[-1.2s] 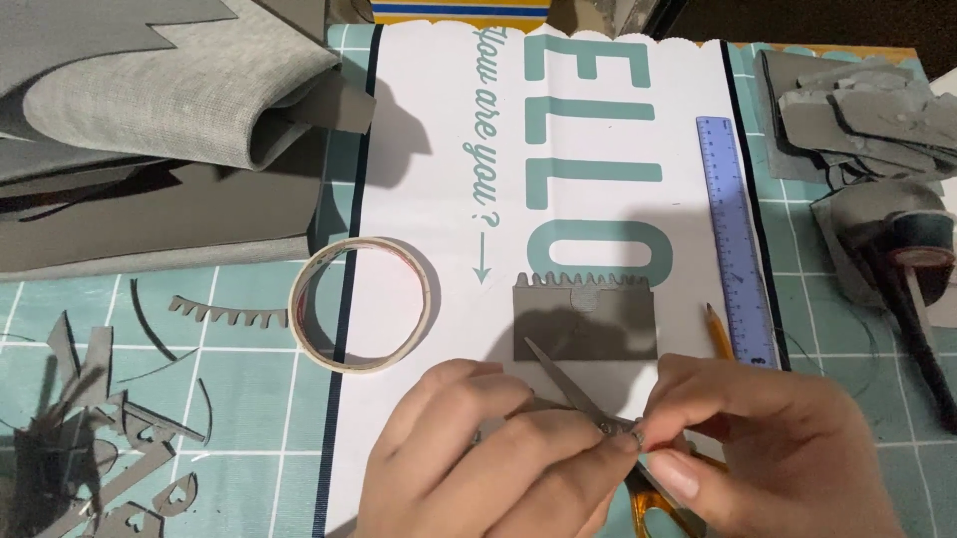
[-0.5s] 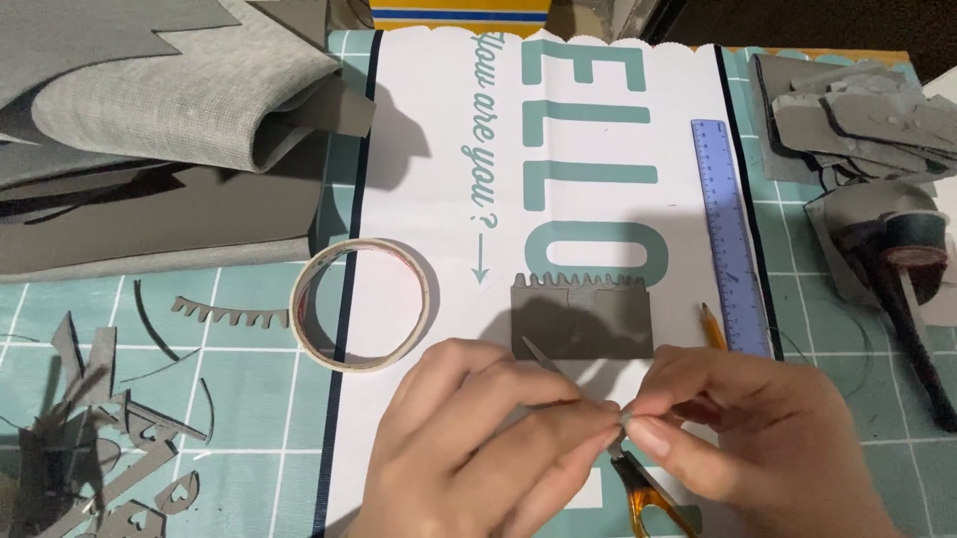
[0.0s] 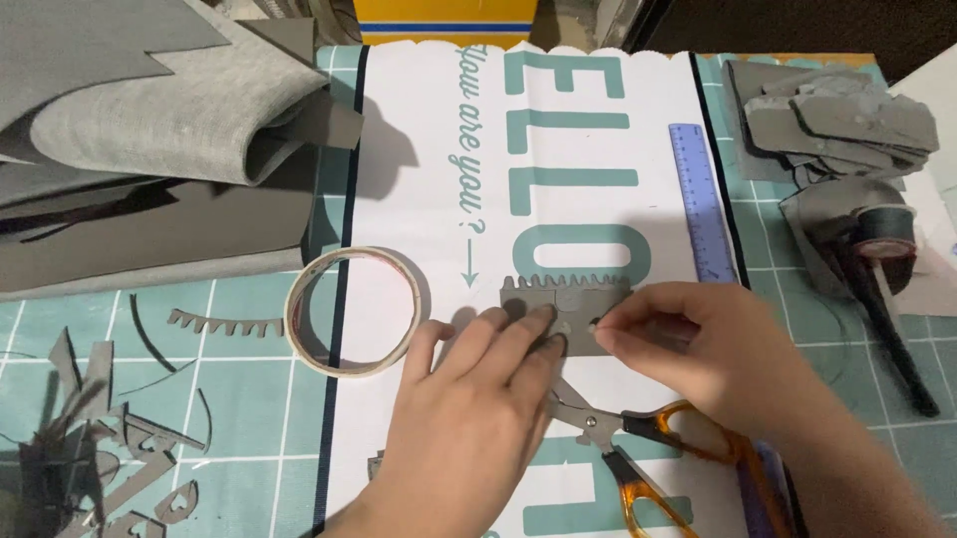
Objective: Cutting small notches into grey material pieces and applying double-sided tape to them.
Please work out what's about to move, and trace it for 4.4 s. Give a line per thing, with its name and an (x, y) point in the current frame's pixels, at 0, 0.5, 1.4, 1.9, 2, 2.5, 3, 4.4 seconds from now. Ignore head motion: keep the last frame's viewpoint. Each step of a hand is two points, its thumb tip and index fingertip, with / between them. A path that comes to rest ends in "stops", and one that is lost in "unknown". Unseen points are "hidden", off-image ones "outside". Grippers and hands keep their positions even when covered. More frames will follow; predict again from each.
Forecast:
tiny grey cutout piece: (594, 326) (592, 331) (578, 328) (579, 328) (578, 329) (572, 328) hidden (576, 331)
left hand: (546, 392)/(555, 342) (551, 393)/(558, 342) (544, 391)/(558, 332) (543, 395)/(564, 332) (542, 397)/(567, 333) (529, 408)/(564, 343) (519, 407)/(544, 351) (231, 468)/(291, 531)
right hand: (607, 339)/(603, 348) (602, 334)/(606, 346) (585, 326)/(601, 344) (592, 328)/(594, 344) (593, 328)/(601, 345) (582, 327)/(635, 331) (577, 345)/(609, 335) (927, 455)/(940, 428)

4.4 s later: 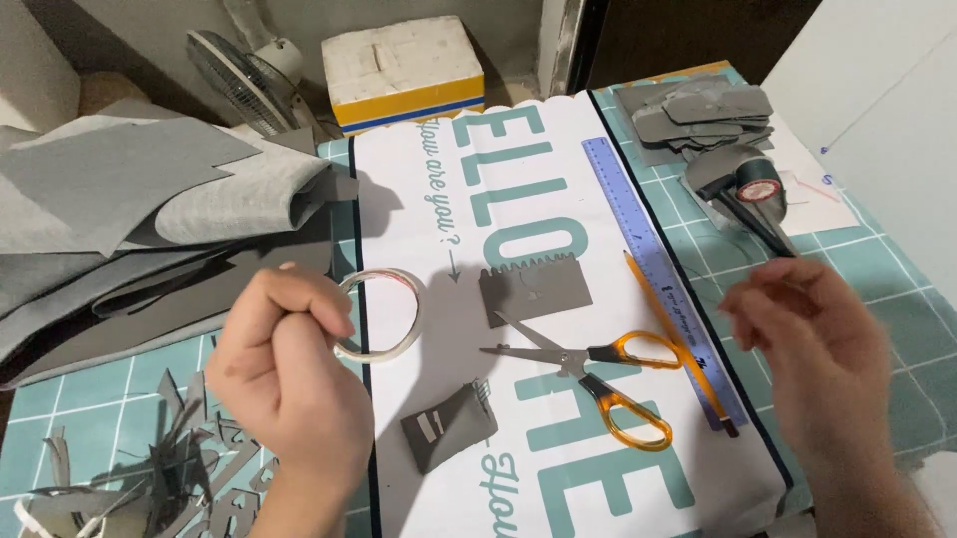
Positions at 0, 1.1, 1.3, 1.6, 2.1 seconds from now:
orange-handled scissors: (568, 360) (568, 360) (565, 367) (599, 357) (628, 370)
yellow pencil: (680, 344) (680, 344) (680, 344) (653, 334) (611, 320)
left hand: (314, 322)/(347, 342) (504, 362)/(497, 342) (492, 351)/(490, 349) (510, 332)/(499, 326) (497, 361)/(488, 350)
right hand: (750, 299)/(753, 280) (599, 385)/(573, 315) (562, 378)/(538, 300) (569, 361)/(552, 264) (612, 367)/(571, 279)

